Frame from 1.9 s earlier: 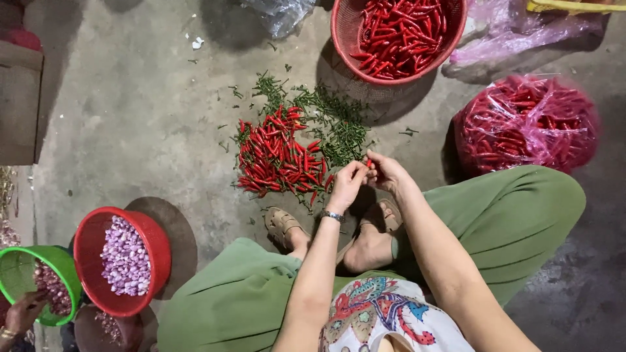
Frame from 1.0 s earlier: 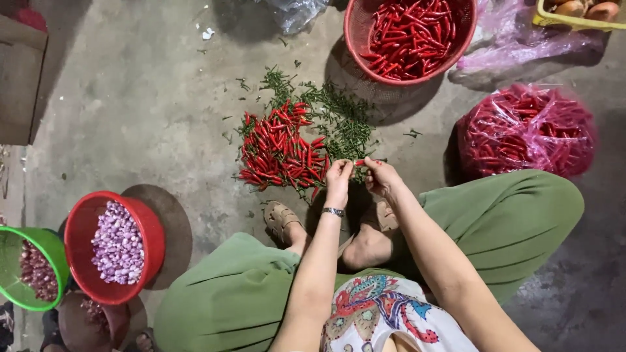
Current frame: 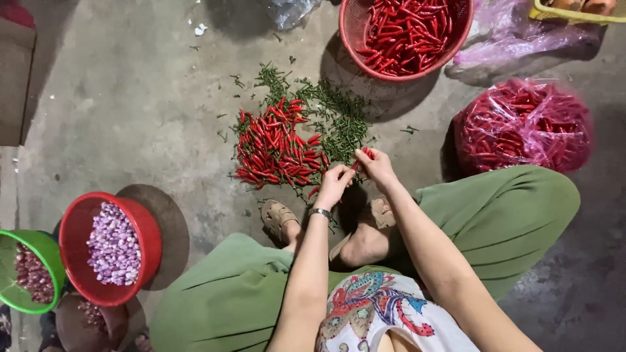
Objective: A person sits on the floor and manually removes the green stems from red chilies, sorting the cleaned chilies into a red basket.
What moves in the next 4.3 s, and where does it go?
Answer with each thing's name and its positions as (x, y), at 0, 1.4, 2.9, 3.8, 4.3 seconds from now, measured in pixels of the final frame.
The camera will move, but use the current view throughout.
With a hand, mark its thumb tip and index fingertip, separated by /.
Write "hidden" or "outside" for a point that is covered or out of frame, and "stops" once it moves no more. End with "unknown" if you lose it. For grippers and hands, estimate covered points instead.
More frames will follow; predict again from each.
handful of red chilies: (367, 154) (370, 165) (358, 170) (361, 164) (362, 171)
left hand: (353, 172)/(353, 176) (320, 160)/(319, 164) (323, 185)/(314, 193) (347, 174)/(348, 172) (310, 169)/(307, 168)
right hand: (356, 150)/(358, 158) (367, 146)/(370, 155) (349, 161)/(353, 159) stops

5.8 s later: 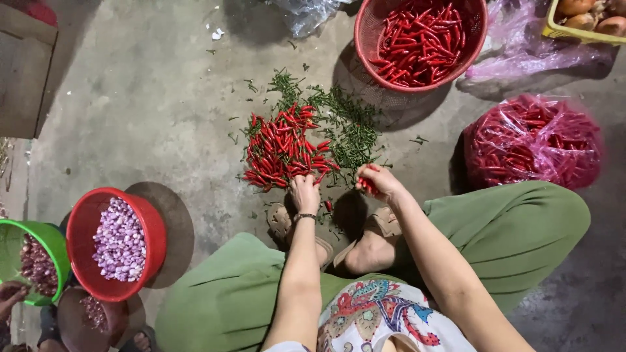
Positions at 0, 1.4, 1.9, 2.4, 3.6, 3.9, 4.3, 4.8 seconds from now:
handful of red chilies: (367, 181) (360, 182) (364, 178) (375, 177) (366, 167) (363, 177) (368, 175) (365, 168)
left hand: (319, 185)/(313, 182) (341, 183)/(336, 178) (350, 179)/(347, 176) (357, 196)/(356, 202) (348, 179)/(350, 174) (349, 179)/(351, 176) (358, 181)/(360, 181) (348, 173)/(348, 170)
right hand: (357, 170)/(359, 172) (351, 184)/(353, 180) (353, 176)/(362, 181) (358, 167)/(367, 174) (360, 165)/(360, 167) (353, 179)/(354, 178) (367, 155)/(365, 167) (358, 159)/(360, 163)

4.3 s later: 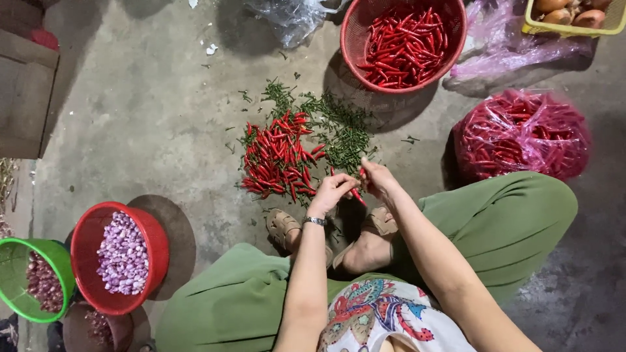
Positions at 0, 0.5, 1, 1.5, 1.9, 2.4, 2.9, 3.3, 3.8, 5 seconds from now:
left hand: (354, 183)/(356, 183) (344, 175)/(344, 172) (357, 175)/(358, 176) (358, 174)/(358, 176) (347, 173)/(352, 174) (339, 182)/(334, 181) (360, 174)/(362, 180) (329, 191)/(329, 185) (351, 174)/(351, 173) (358, 185)/(361, 188)
right hand: (362, 156)/(361, 169) (353, 160)/(355, 164) (361, 154)/(359, 165) (366, 150)/(367, 161) (352, 163)/(355, 163) (355, 173)/(358, 174) (363, 158)/(361, 166) (361, 168)/(360, 167) (356, 163)/(357, 166) (363, 165)/(365, 173)

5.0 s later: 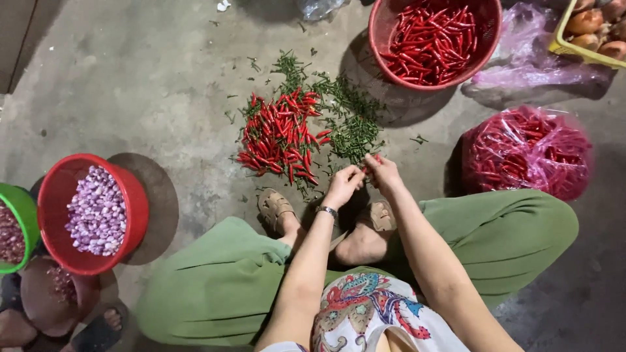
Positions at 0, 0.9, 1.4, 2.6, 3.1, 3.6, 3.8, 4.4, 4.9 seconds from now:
handful of red chilies: (372, 164) (362, 165) (362, 172) (383, 138) (425, 100) hidden hidden hidden hidden
left hand: (362, 174)/(363, 177) (344, 176)/(346, 171) (350, 167)/(353, 167) (366, 147)/(367, 150) (332, 140)/(329, 141) (326, 145)/(334, 127) (315, 137)/(324, 137) (329, 127)/(327, 123) (342, 132)/(339, 130)
right hand: (369, 154)/(369, 163) (345, 167)/(352, 165) (361, 157)/(360, 167) (373, 131)/(365, 135) (418, 104)/(424, 85) (362, 132)/(361, 135) (350, 130)/(348, 131) (348, 141)/(348, 134) (347, 143)/(348, 137)

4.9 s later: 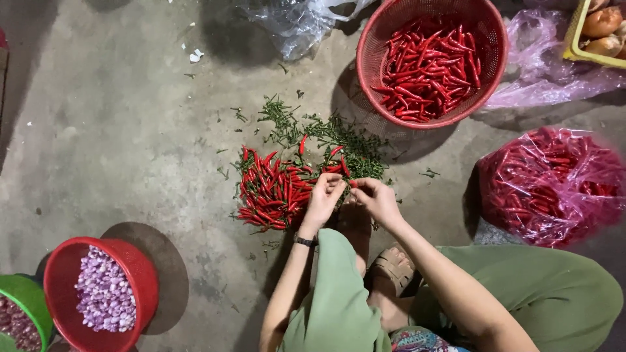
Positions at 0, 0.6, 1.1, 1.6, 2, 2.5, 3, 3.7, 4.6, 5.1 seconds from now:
handful of red chilies: (353, 183) (363, 186) (375, 181) (368, 186) (380, 184) (378, 181) (375, 186) (371, 199) (368, 185) (367, 198)
single red chili: (302, 145) (302, 145) (302, 145) (302, 145) (302, 145) (302, 145) (303, 147) (370, 191) hidden hidden
left hand: (345, 183)/(341, 177) (356, 193)/(360, 193) (347, 171)/(347, 176) (356, 188)/(359, 188) (353, 181)/(348, 177) (362, 194)/(362, 197) (305, 157)/(297, 154) (359, 199)/(360, 200) (354, 203)/(351, 200) (326, 169)/(319, 175)
right hand: (352, 193)/(352, 185) (365, 174)/(361, 181) (363, 181)/(366, 177) (370, 175)/(364, 180) (364, 187)/(368, 182) (370, 173)/(373, 178) (362, 190)/(363, 186) (369, 178)/(364, 187) (357, 185)/(361, 190) (364, 185)/(360, 189)

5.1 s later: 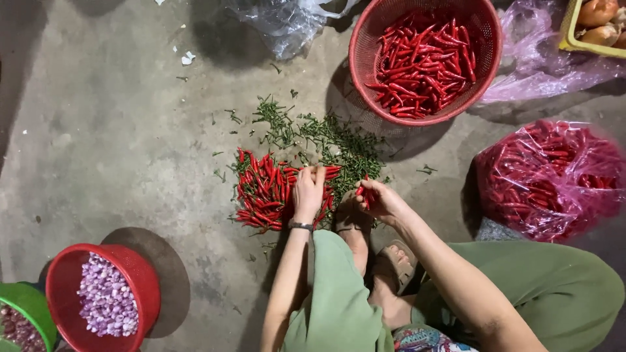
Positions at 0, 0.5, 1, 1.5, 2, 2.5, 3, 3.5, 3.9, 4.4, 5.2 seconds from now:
handful of red chilies: (366, 195) (369, 187) (364, 187) (371, 187) (371, 188) (376, 184) (375, 192) (371, 187) (371, 187) (370, 191) (362, 195)
left hand: (323, 166)/(318, 173) (354, 205)/(352, 201) (347, 202)/(345, 205) (330, 186)/(326, 176) (338, 185)/(338, 179) (354, 205)/(353, 205) (322, 162)/(320, 169) (338, 183)/(334, 178) (353, 201)/(349, 199) (332, 189)/(327, 182) (345, 205)/(346, 203)
right hand: (362, 182)/(358, 185) (355, 187)/(362, 187) (349, 192)/(353, 187) (359, 190)/(359, 187) (356, 191)/(356, 186) (361, 182)/(363, 184) (374, 175)/(373, 183) (357, 190)/(360, 186) (356, 187)/(361, 187) (364, 189)/(365, 187) (349, 196)/(350, 190)

